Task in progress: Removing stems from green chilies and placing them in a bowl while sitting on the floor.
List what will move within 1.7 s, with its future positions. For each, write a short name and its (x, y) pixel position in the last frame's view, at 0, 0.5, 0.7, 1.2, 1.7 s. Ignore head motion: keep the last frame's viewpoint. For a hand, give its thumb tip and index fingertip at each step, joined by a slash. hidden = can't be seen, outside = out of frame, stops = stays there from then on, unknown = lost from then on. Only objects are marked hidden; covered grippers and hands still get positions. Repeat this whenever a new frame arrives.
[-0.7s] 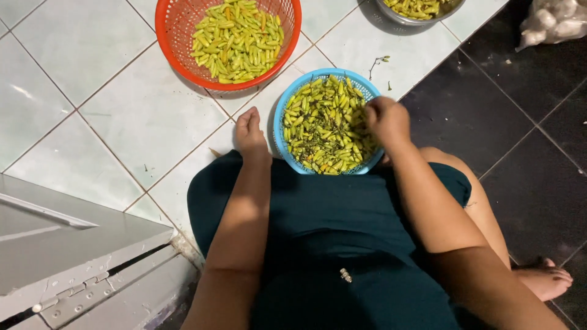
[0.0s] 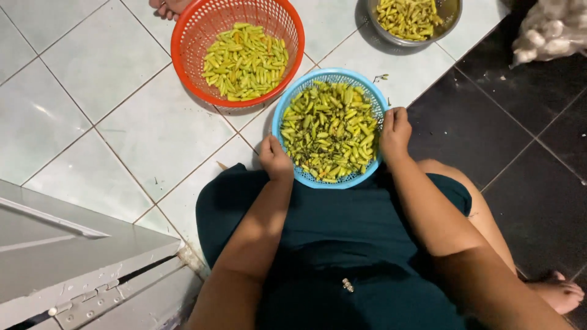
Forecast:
left hand: (270, 137)/(269, 131) (270, 135)/(272, 132) (282, 134)/(276, 133) (281, 132)/(272, 127) (319, 139)/(317, 133)
right hand: (390, 110)/(388, 114) (387, 113)/(387, 118) (385, 114)/(386, 118) (346, 127)/(351, 123) (334, 138)/(341, 138)

